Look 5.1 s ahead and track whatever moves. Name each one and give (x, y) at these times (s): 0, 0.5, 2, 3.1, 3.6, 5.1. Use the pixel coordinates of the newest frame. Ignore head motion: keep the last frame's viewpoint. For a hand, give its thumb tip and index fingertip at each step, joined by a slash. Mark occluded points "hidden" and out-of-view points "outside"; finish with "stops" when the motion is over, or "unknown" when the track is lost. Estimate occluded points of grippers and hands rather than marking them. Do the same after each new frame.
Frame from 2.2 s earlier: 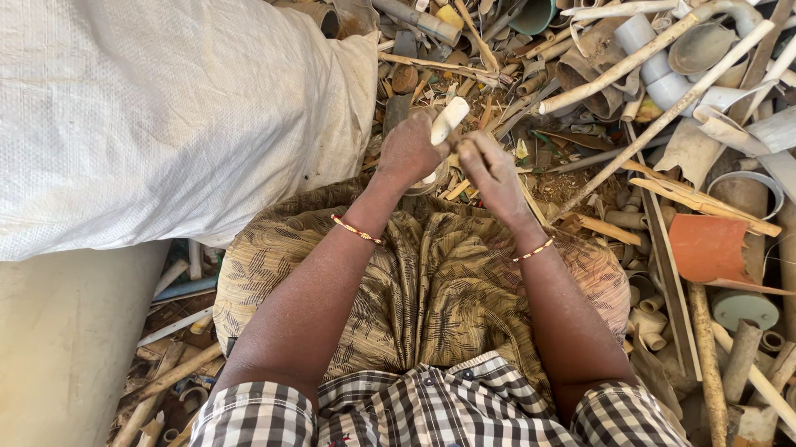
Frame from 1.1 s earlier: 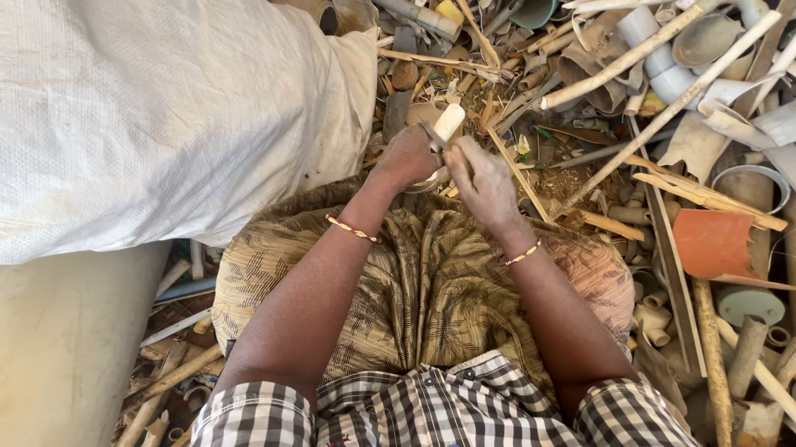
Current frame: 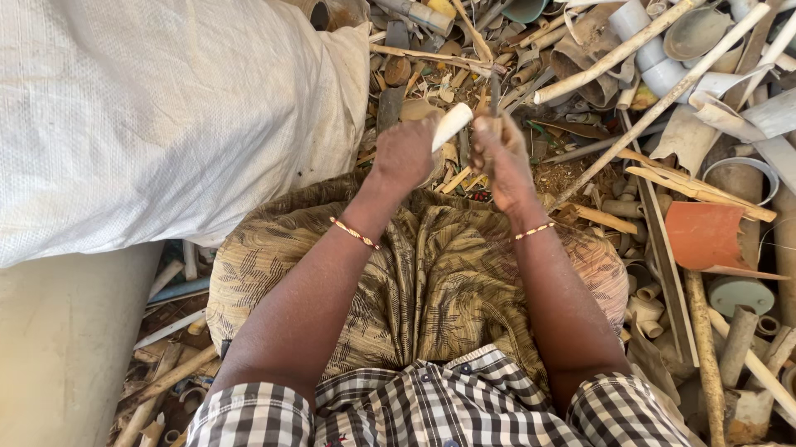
short cream plastic pipe piece: (449, 127) (463, 127) (395, 118) (392, 156) (386, 152) hidden
white pipe piece with black taped end: (422, 170) (422, 170) (422, 170) (404, 122) (402, 127) (405, 193)
knife with wooden handle: (494, 109) (491, 130) (477, 132) (461, 122) (450, 126) hidden
left hand: (422, 150)/(427, 122) (446, 121)/(450, 137) (398, 134)/(382, 128) (390, 170)/(383, 151) (394, 166)/(369, 140) unknown
right hand: (479, 124)/(480, 125) (462, 138)/(474, 119) (455, 150)/(458, 141) (442, 143)/(446, 122) (435, 141)/(443, 137) (457, 128)/(452, 142)

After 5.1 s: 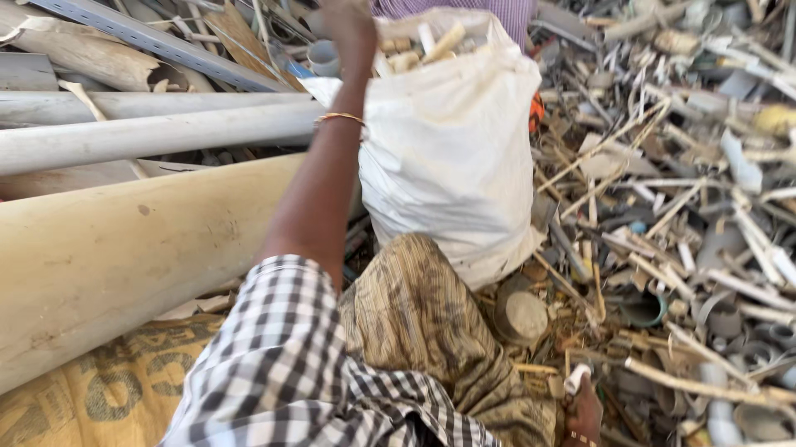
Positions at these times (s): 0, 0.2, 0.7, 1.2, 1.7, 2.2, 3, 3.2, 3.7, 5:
white pipe piece with black taped end: (576, 379) (577, 377) (583, 381) (585, 355) (566, 355) (567, 369) (561, 344) (571, 358) (579, 375) (603, 434)
knife with wooden handle: hidden hidden hidden (615, 351) (620, 378) (654, 395) outside hidden hidden outside
right hand: (586, 353)/(570, 358) (585, 350)/(565, 362) (585, 365)/(578, 364) (598, 364)/(593, 354) (568, 366)/(579, 357) (586, 375)/(599, 366) outside outside outside (592, 436)/(600, 418)

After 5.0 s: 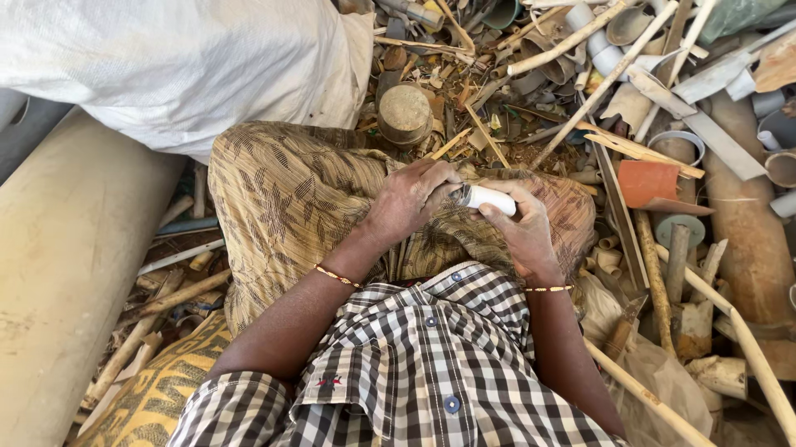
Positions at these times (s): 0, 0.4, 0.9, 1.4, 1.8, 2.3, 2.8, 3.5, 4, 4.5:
white pipe piece with black taped end: (485, 200) (482, 207) (512, 188) (502, 189) (482, 208) (498, 185) (470, 211) (550, 170) (466, 213) (482, 195)
strip of black tape: hidden (451, 180) (466, 183) (454, 185) (447, 179) (450, 179) (452, 180) (487, 177) (413, 150) hidden
left hand: (458, 185)/(455, 176) (442, 169)/(440, 171) (443, 182)/(447, 173) (467, 192)/(457, 176) (463, 179)/(460, 177) (474, 197)/(469, 188) (435, 162)/(442, 164) (464, 182)/(467, 192) (379, 124)/(387, 127) (471, 203)/(483, 165)
right hand: (482, 207)/(483, 186) (474, 218)/(480, 195) (506, 200)/(517, 177) (499, 198)/(508, 179) (498, 199)/(476, 198) (496, 190)/(504, 164) (460, 218)/(460, 190) (542, 169)/(548, 151) (459, 230)/(454, 202) (485, 199)/(472, 192)

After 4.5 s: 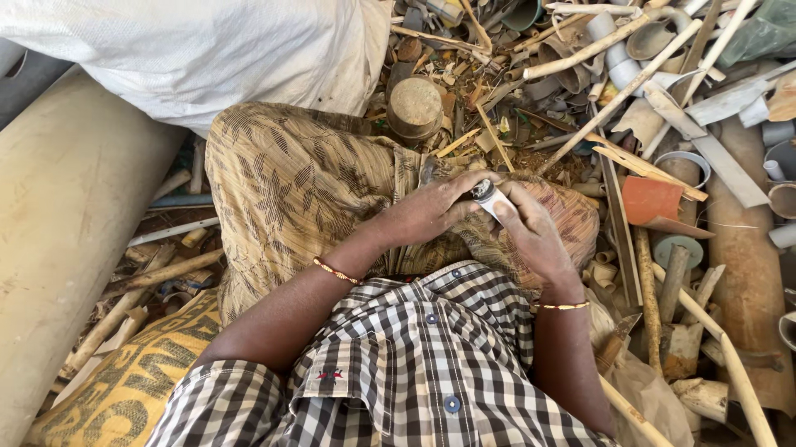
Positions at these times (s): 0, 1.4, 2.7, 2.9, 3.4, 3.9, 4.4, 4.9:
white pipe piece with black taped end: (494, 200) (496, 203) (502, 175) (516, 169) (473, 182) (458, 199) (472, 183) (440, 200)
left hand: (483, 207)/(497, 170) (442, 161)/(436, 183) (184, 126)/(182, 106) (156, 143)/(148, 123) (390, 157)/(394, 122) (449, 180)/(443, 179) (451, 184)/(440, 191) (421, 155)/(430, 160)
right hand: (496, 204)/(483, 196) (496, 212)/(488, 193) (522, 169)/(486, 173) (534, 163)/(502, 175) (488, 177)/(463, 177) (460, 187)/(445, 188) (463, 185)/(468, 167) (439, 207)/(443, 182)

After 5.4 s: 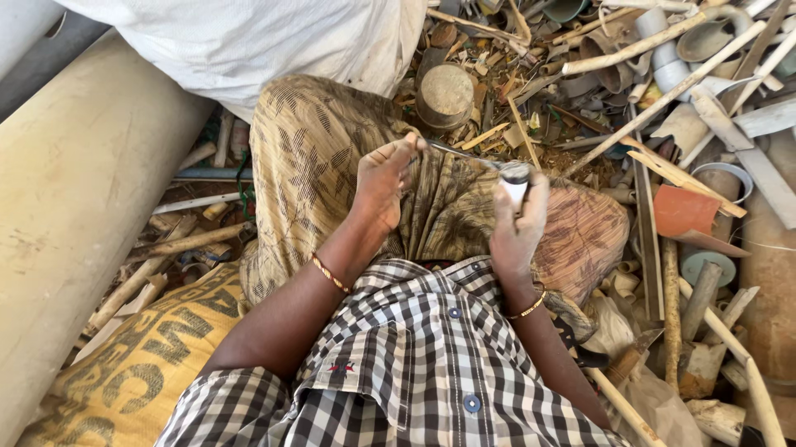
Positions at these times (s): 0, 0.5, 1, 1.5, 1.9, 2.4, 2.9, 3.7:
white pipe piece with black taped end: (514, 186) (508, 181) (512, 197) (523, 224) (545, 202) (533, 196) (527, 189) (522, 193)
long thin strip of black tape: (460, 153) (461, 180) (371, 151) hidden hidden hidden hidden hidden
left hand: (412, 135)/(424, 147) (433, 172)/(439, 182) (247, 98)/(252, 111) (52, 116)/(72, 114) (124, 195)/(125, 195) (165, 152)/(141, 162) (182, 169)/(174, 166) (152, 169)/(148, 148)
right hand: (500, 187)/(512, 174) (506, 190)/(506, 171) (498, 204)/(494, 182) (504, 232)/(500, 215) (538, 204)/(535, 184) (524, 199)/(524, 186) (518, 189)/(518, 178) (509, 194)/(513, 179)

